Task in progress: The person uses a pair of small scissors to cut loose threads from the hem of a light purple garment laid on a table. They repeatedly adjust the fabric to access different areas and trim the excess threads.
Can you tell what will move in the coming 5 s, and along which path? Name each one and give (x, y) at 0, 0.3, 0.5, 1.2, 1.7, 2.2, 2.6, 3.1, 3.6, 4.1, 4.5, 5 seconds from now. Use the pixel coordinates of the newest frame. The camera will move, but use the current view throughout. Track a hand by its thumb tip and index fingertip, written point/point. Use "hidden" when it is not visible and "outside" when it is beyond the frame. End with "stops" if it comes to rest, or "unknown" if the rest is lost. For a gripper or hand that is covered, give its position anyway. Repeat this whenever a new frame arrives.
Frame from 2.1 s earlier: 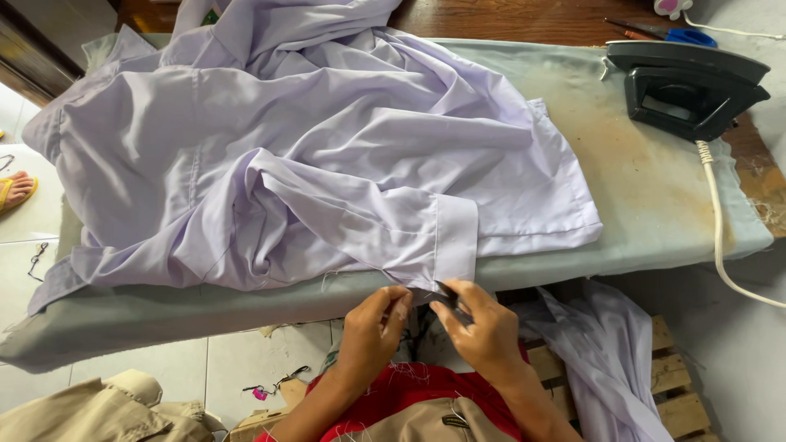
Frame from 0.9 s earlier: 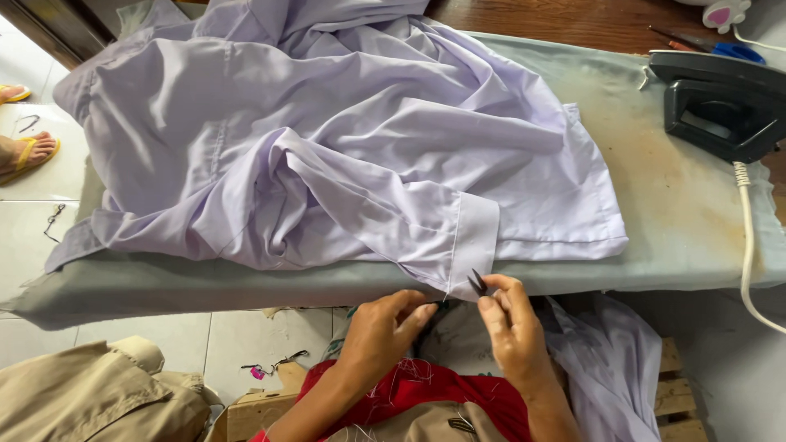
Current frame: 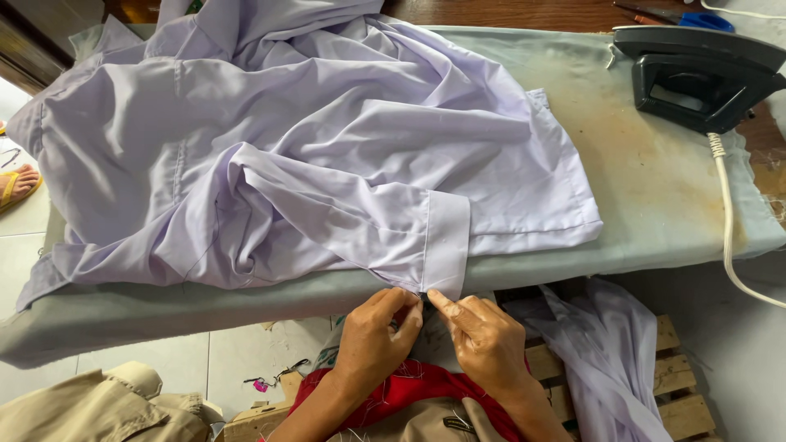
light purple shirt: (307, 157) (304, 156) (303, 153) (304, 145) (290, 147) (305, 168) (296, 180) (291, 182) (290, 186) (292, 184) (305, 198) (303, 191)
small black thread snips: (440, 307) (498, 297) (489, 299) (508, 278) (446, 177) (478, 242) (484, 288) (487, 258) (466, 287) (466, 322) (459, 337) (506, 316)
left hand: (414, 307)/(413, 312) (445, 359)/(409, 360) (427, 309)/(435, 276) (366, 224)/(375, 243) (381, 231)/(377, 219) (372, 384)/(334, 331) (353, 352)/(359, 312) (311, 344)/(343, 312) (378, 367)/(373, 319) (359, 361)/(368, 321) (397, 381)/(402, 330) (413, 349)/(415, 304)
right hand: (455, 306)/(431, 291) (475, 296)/(481, 280) (474, 293)/(471, 285) (489, 272)/(479, 272) (436, 193)/(438, 174) (456, 254)/(458, 257) (443, 303)/(460, 267) (462, 256)/(471, 274) (450, 280)/(441, 278) (453, 308)/(453, 294) (432, 340)/(428, 332) (479, 317)/(464, 319)

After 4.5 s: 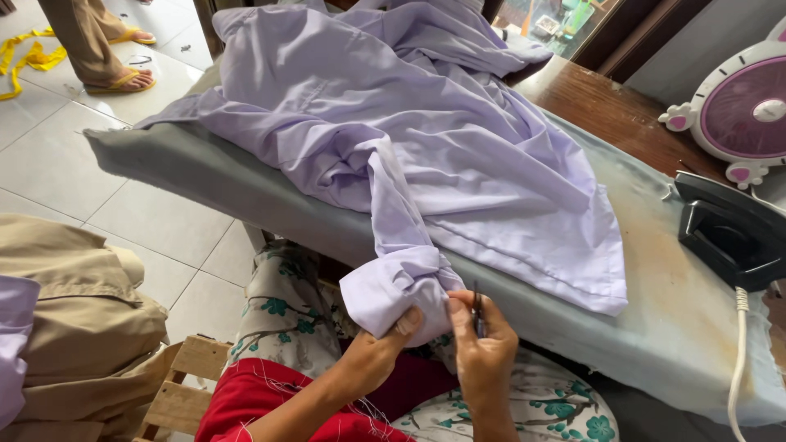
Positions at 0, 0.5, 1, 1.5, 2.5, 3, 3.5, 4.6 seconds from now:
light purple shirt: (405, 153) (403, 151) (396, 158) (392, 163) (408, 140) (428, 142) (379, 110) (411, 132)
small black thread snips: (478, 314) (525, 318) (506, 332) (520, 351) (509, 294) (505, 270) (431, 178) (450, 187)
left hand: (418, 313)/(431, 287) (436, 303)/(443, 283) (426, 308)/(434, 288) (399, 291)/(417, 284) (400, 299)/(410, 289) (295, 172)/(292, 150) (268, 194)/(271, 200) (339, 177)/(352, 168)
right hand: (453, 307)/(451, 300) (500, 309)/(484, 310) (478, 339)/(466, 353) (491, 345)/(479, 348) unknown

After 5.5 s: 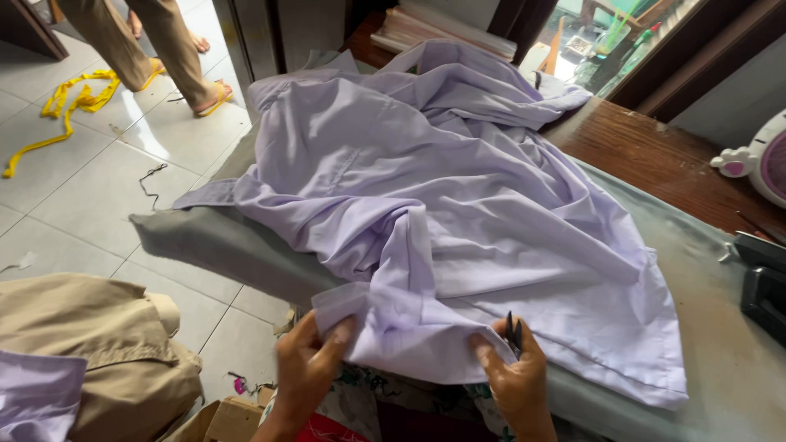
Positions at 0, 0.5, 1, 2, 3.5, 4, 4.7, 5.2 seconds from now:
light purple shirt: (442, 215) (441, 213) (442, 210) (435, 204) (443, 213) (432, 212) (443, 199) (426, 197)
small black thread snips: (512, 335) (519, 353) (519, 317) (519, 355) (518, 346) (551, 332) (598, 340) (661, 223)
left hand: (351, 327)/(355, 314) (374, 318)/(387, 314) (406, 338)/(418, 317) (419, 306)/(445, 306) (396, 296)/(429, 285) (414, 350)/(427, 324) (424, 337)/(448, 353) (351, 141)/(346, 104)
right hand: (471, 343)/(484, 345) (482, 350)/(481, 343) (496, 314)/(488, 319) (481, 371)/(490, 381) (493, 347)/(480, 336) (506, 327)/(519, 319) (573, 335)/(559, 333) (633, 221)/(639, 222)

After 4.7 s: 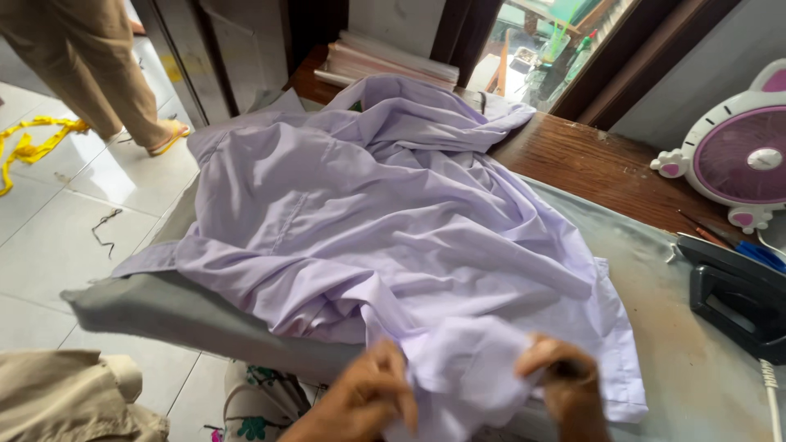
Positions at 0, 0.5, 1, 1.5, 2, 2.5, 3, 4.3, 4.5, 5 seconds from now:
light purple shirt: (399, 239) (388, 229) (404, 208) (386, 208) (379, 214) (382, 208) (379, 210) (439, 159) (416, 202) (405, 242)
small black thread snips: (562, 367) (615, 235) (644, 184) (544, 247) (527, 262) (508, 261) (575, 261) (726, 233) (704, 354) (671, 347)
left hand: (387, 390)/(411, 407) (307, 179)/(298, 142) (306, 74)/(295, 64) (493, 211)/(481, 214) (490, 212)/(482, 220) (491, 213)/(483, 223) (491, 213)/(492, 226) (275, 54)/(279, 44) (247, 207)/(248, 195) (290, 242)/(284, 224)
right hand: (539, 363)/(525, 363) (590, 235)/(596, 234) (613, 186)/(620, 186) (516, 242)/(518, 236) (509, 259)/(505, 262) (495, 257)/(495, 248) (551, 255)/(533, 264) (744, 188)/(738, 193) (716, 312)/(715, 326) (640, 333)/(635, 329)

